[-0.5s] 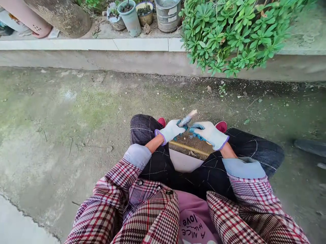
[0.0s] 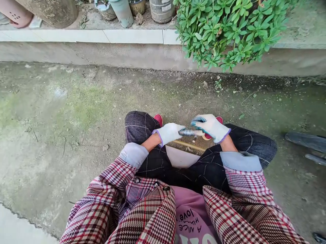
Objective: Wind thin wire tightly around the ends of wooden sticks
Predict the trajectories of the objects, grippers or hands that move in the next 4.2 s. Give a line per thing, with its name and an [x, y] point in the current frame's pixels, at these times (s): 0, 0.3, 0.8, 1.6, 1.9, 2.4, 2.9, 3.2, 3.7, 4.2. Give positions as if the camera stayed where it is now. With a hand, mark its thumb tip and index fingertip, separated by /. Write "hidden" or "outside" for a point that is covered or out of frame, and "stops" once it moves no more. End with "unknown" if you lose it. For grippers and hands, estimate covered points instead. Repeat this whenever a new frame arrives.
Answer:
wooden stick with wire coil: [182, 131] [175, 117] [183, 132] [178, 117] [177, 116] [171, 114] [189, 81] [171, 80] [177, 83] [172, 81]
small thin wooden stick: hidden hidden hidden [188, 133] [186, 133] [188, 126] [180, 112] [184, 110] [191, 106] hidden
left hand: [181, 134]/[183, 133] [180, 122]/[180, 122] [181, 135]/[182, 135] [186, 123]/[185, 121] [184, 121]/[185, 115] [184, 115]/[179, 116] [208, 74]/[196, 87] [183, 62]/[175, 84] [188, 66]/[182, 89] [183, 71]/[182, 86]
right hand: [192, 124]/[194, 127] [185, 127]/[187, 129] [190, 123]/[194, 126] [197, 113]/[195, 110] [200, 110]/[198, 108] [205, 106]/[199, 98] [219, 62]/[208, 62] [229, 68]/[225, 64] [195, 96]/[195, 96] [195, 96]/[193, 90]

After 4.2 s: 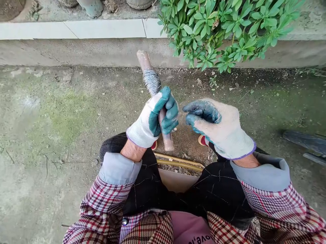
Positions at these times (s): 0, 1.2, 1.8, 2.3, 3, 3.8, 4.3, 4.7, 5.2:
wooden stick with wire coil: [157, 100] [159, 99] [180, 124] [176, 121] [169, 126] [178, 126] [169, 112] [171, 113] [173, 114]
small thin wooden stick: hidden [178, 129] [189, 131] [193, 127] [185, 134] [176, 138] [180, 130] stops
left hand: [169, 85]/[170, 105] [171, 98]/[169, 95] [181, 128]/[185, 122] [178, 127]/[181, 124] [174, 129]/[174, 129] [179, 131]/[181, 131] [172, 114]/[172, 112] unknown
right hand: [189, 118]/[185, 112] [202, 112]/[201, 109] [205, 113]/[203, 113] [193, 117]/[196, 117] [193, 121]/[191, 122] [197, 115]/[198, 118] [186, 126]/[185, 129] [195, 116]/[197, 120] [188, 120]/[189, 124]

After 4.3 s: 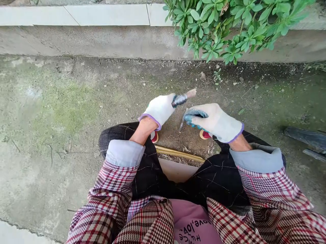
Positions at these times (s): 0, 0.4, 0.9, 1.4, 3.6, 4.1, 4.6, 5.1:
wooden stick with wire coil: [172, 104] [174, 104] [176, 105] [175, 98] [181, 122] [174, 111] [181, 125] [169, 108]
right hand: [189, 117]/[188, 120] [198, 108]/[200, 112] [191, 112]/[191, 115] [197, 103]/[197, 102] [196, 109]/[198, 112] [192, 118]/[193, 120] [193, 114]/[195, 115] [190, 117]/[194, 121]

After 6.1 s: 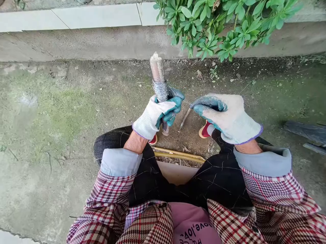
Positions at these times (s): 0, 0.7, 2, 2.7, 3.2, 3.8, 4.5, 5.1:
wooden stick with wire coil: [161, 96] [164, 96] [166, 100] [178, 128] [165, 109] [164, 99] [166, 102] [174, 111]
small thin wooden stick: [185, 119] [182, 119] [182, 120] [187, 116] [186, 127] [181, 127] [182, 128] [185, 126]
left hand: [180, 106]/[178, 100] [182, 103]/[183, 103] [183, 102]/[183, 95] [177, 129]/[178, 127] [168, 111]/[170, 111] [173, 103]/[175, 98] [174, 106]/[175, 105] [181, 117]/[184, 117]
right hand: [195, 109]/[192, 108] [189, 106]/[187, 110] [193, 108]/[193, 107] [202, 106]/[199, 107] [191, 120]/[188, 124] [188, 117]/[189, 123] [186, 117]/[189, 123] [194, 110]/[196, 115]

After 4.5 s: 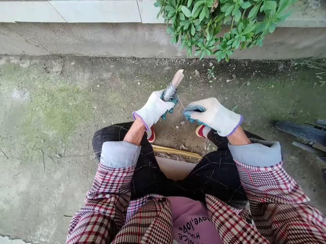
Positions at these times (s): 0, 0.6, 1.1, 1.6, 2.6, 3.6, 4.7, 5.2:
wooden stick with wire coil: [166, 98] [173, 107] [171, 107] [170, 108] [157, 88] [157, 89] [172, 103] [181, 121]
small thin wooden stick: [181, 124] [184, 122] [185, 131] [180, 126] stops
left hand: [173, 103]/[174, 102] [180, 113]/[183, 113] unknown
right hand: [185, 113]/[188, 119] [193, 107]/[194, 111] [195, 107]/[195, 111] [189, 113]/[186, 116] [193, 105]/[189, 101] [193, 112]/[191, 106] [189, 116]/[189, 114] [188, 112]/[196, 117]

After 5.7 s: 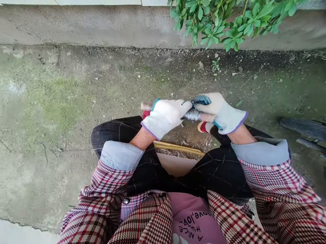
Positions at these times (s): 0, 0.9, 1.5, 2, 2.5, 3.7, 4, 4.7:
wooden stick with wire coil: [180, 113] [177, 109] [174, 111] [170, 104] hidden [172, 108] stops
right hand: [191, 108]/[193, 111] [190, 112]/[195, 114] [186, 109]/[192, 114] [189, 114]/[189, 114] stops

